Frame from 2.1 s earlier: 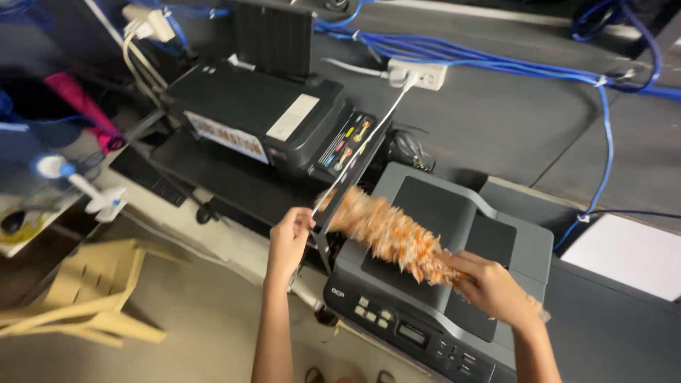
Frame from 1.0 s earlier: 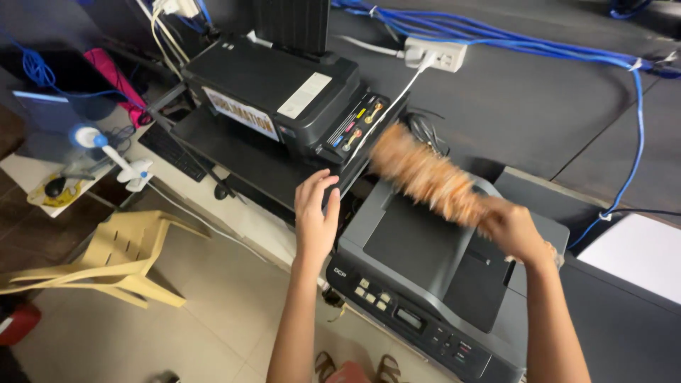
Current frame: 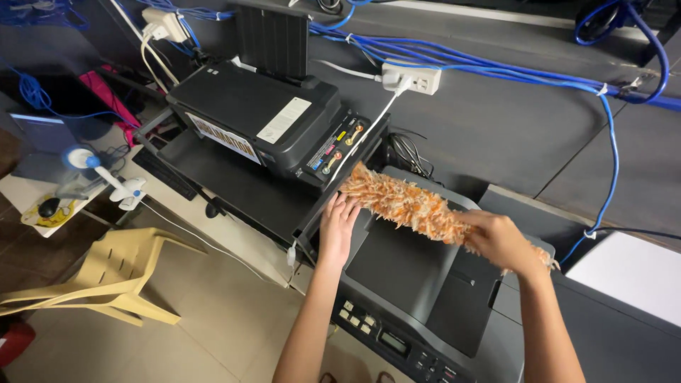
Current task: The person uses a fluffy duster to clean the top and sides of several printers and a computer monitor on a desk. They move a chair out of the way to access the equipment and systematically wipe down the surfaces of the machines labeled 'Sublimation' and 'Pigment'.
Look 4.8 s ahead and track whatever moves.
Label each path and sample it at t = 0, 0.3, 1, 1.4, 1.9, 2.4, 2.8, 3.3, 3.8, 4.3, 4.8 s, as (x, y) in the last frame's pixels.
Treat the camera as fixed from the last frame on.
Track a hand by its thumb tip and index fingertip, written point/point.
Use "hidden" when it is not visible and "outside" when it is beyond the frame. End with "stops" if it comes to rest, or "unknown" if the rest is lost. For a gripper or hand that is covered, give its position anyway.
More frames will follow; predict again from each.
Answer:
orange and white fluffy duster: (431, 215) (437, 209) (326, 272) (183, 251) (171, 210) (131, 143) (122, 112) (137, 140) (152, 143) (143, 151) (134, 190)
left hand: (340, 204)/(338, 190) (339, 213)/(341, 198) (240, 270)/(250, 240) (189, 274)/(176, 241) (180, 252)/(162, 218) (134, 197)/(130, 173) (111, 154)/(105, 132) (123, 153)/(131, 139) (141, 157)/(148, 145) (136, 168)/(140, 153) (116, 212)/(121, 199)
right hand: (468, 230)/(456, 210) (462, 230)/(457, 210) (373, 327)/(368, 293) (210, 308)/(208, 277) (177, 264)/(184, 233) (131, 202)/(142, 168) (100, 177)/(100, 143) (105, 149)/(100, 136) (127, 152)/(124, 138) (127, 154)/(122, 140) (106, 183)/(97, 168)

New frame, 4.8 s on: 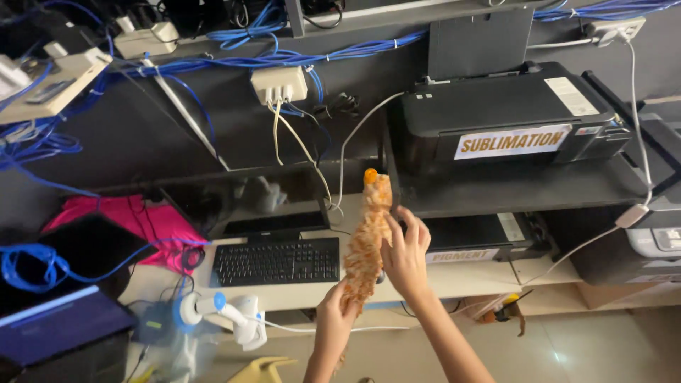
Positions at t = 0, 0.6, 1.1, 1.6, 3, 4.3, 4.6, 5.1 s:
orange and white fluffy duster: (365, 255) (453, 189) (470, 204) (388, 158) (382, 146) (375, 156) (411, 193) (622, 216)
light grey printer cable: (345, 144) (345, 144) (345, 144) (345, 132) (356, 122) (351, 124) (348, 136) (348, 136)
left hand: (354, 300)/(348, 279) (434, 262)/(428, 240) (384, 202)/(390, 194) (358, 140)/(354, 126) (357, 120)/(359, 111) (353, 136)/(355, 114) (362, 151)/(364, 127) (447, 163)/(452, 157)
right hand: (385, 239)/(389, 214) (484, 248)/(472, 215) (512, 227)/(490, 207) (403, 180)/(403, 176) (388, 172)/(391, 165) (386, 179)/(385, 166) (428, 232)/(424, 202) (631, 273)/(626, 238)

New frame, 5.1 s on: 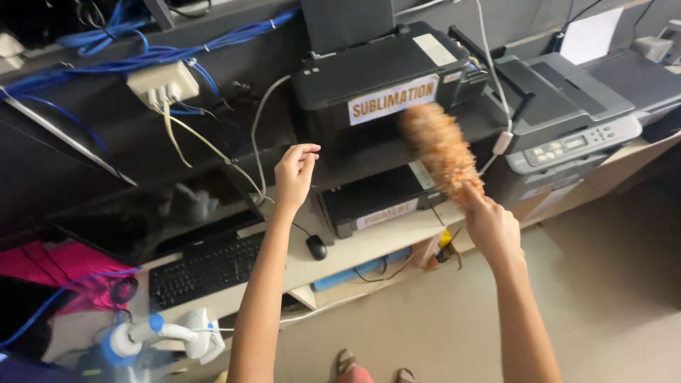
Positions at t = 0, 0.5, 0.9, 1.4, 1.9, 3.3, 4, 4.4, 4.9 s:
orange and white fluffy duster: (455, 170) (464, 167) (405, 212) (466, 216) (459, 199) (519, 155) (525, 143) (513, 145) (507, 140)
black printer labeled Sublimation: (378, 74) (378, 74) (378, 74) (378, 74) (353, 107) (381, 78) stops
left hand: (312, 153)/(316, 147) (342, 170)/(330, 151) (339, 165)/(333, 152) (345, 148)/(355, 162) (349, 129)/(357, 130) (373, 104)/(377, 113) (374, 104)/(377, 112) (376, 104)/(376, 117) (368, 106)/(365, 117)
right hand: (468, 214)/(461, 187) (484, 204)/(474, 188) (439, 246)/(429, 219) (488, 262)/(488, 230) (497, 233)/(484, 201) (560, 191)/(544, 170) (543, 184)/(538, 163) (526, 177)/(524, 156) (516, 166)/(517, 147)

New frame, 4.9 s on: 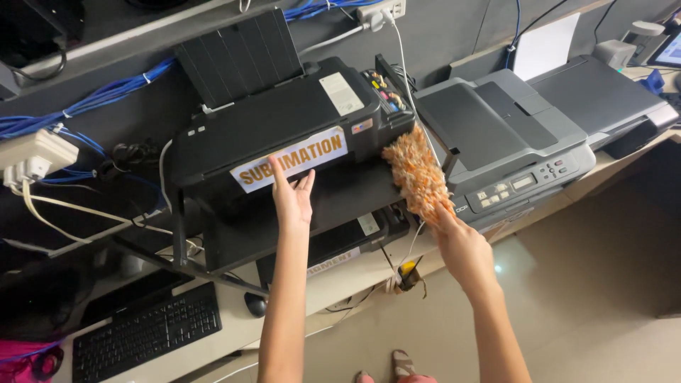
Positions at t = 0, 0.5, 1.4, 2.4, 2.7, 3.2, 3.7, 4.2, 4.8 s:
orange and white fluffy duster: (429, 197) (458, 216) (434, 174) (459, 143) (463, 147) (500, 98) (494, 75) (484, 92) (426, 93)
black printer labeled Sublimation: (279, 130) (279, 131) (278, 138) (274, 143) (274, 143) (294, 135) (292, 126) (269, 134) (284, 130)
left hand: (270, 162)/(285, 161) (262, 169)/(277, 167) (274, 177)/(292, 170) (361, 190)/(367, 185) (419, 174)/(418, 163) (426, 144)/(424, 132) (407, 111)/(400, 86) (374, 109)/(373, 85) (388, 120)/(389, 92)
right hand: (438, 229)/(439, 205) (483, 268)/(476, 234) (456, 232)/(452, 197) (474, 206)/(480, 174) (481, 206)/(486, 172) (516, 146)/(519, 133) (526, 99)/(516, 91) (520, 98)/(511, 87) (451, 89)/(441, 80)

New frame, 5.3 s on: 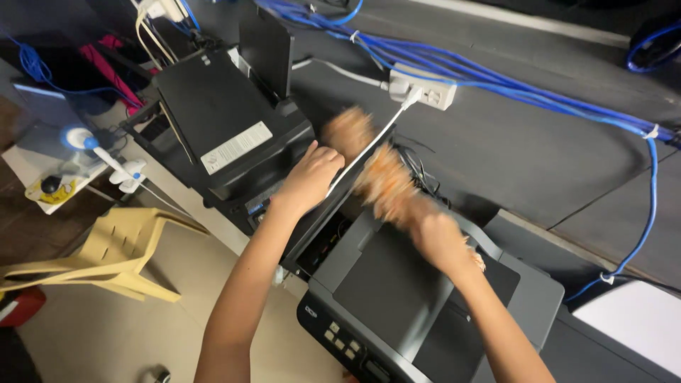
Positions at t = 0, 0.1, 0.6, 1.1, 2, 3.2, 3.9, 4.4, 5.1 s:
orange and white fluffy duster: (394, 189) (392, 188) (406, 182) (434, 219) (382, 199) (388, 181) (430, 240) (440, 230) (401, 246)
black printer labeled Sublimation: (229, 122) (226, 126) (230, 124) (234, 126) (231, 129) (228, 119) (242, 113) stops
left hand: (328, 176)/(340, 164) (329, 178)/(341, 163) (335, 185)/(344, 170) (338, 186)/(342, 170) (328, 179)/(328, 164) (328, 189)/(336, 165) (345, 176)/(354, 152) (348, 174)/(359, 145) (350, 168)/(362, 141)
right hand: (424, 213)/(425, 193) (411, 228)/(404, 211) (424, 222)/(417, 205) (465, 248)/(463, 240) (406, 226)/(402, 208) (412, 211)/(409, 189) (466, 272)/(458, 248) (472, 270)/(464, 242) (438, 274)/(427, 249)

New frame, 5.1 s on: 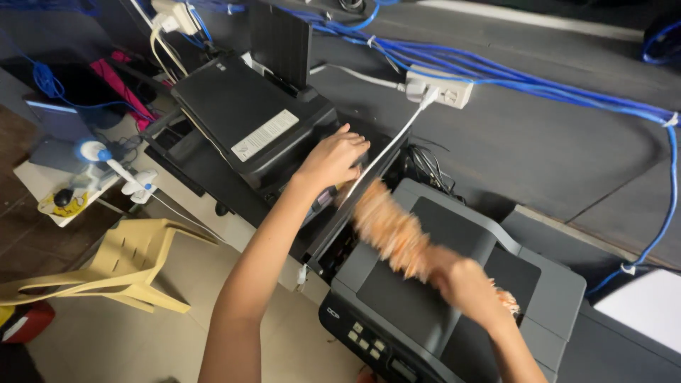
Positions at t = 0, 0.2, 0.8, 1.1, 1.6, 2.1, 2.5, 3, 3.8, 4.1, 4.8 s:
orange and white fluffy duster: (406, 245) (419, 215) (412, 205) (408, 228) (411, 271) (448, 218) (402, 207) (482, 225) (407, 145) (386, 136) (499, 215)
black printer labeled Sublimation: (250, 117) (254, 116) (252, 120) (254, 123) (256, 120) (240, 130) (242, 133) (237, 128) (257, 119) (250, 123) (245, 110)
left hand: (355, 170)/(366, 144) (357, 170)/(369, 143) (353, 169)/(365, 145) (353, 168)/(364, 146) (352, 164)/(360, 152) (339, 171)/(352, 158) (344, 183)/(356, 165) (345, 183)/(353, 160) (352, 178)/(359, 154) (347, 179)/(353, 157) (280, 197)/(282, 185)
right hand: (444, 271)/(432, 247) (449, 247)/(443, 223) (438, 234)/(432, 217) (433, 246)/(422, 229) (463, 280)/(446, 262) (459, 247)/(457, 229) (430, 226)/(420, 207) (506, 261)/(506, 237) (423, 150)/(406, 135) (396, 148)/(395, 142) (535, 264)/(530, 230)

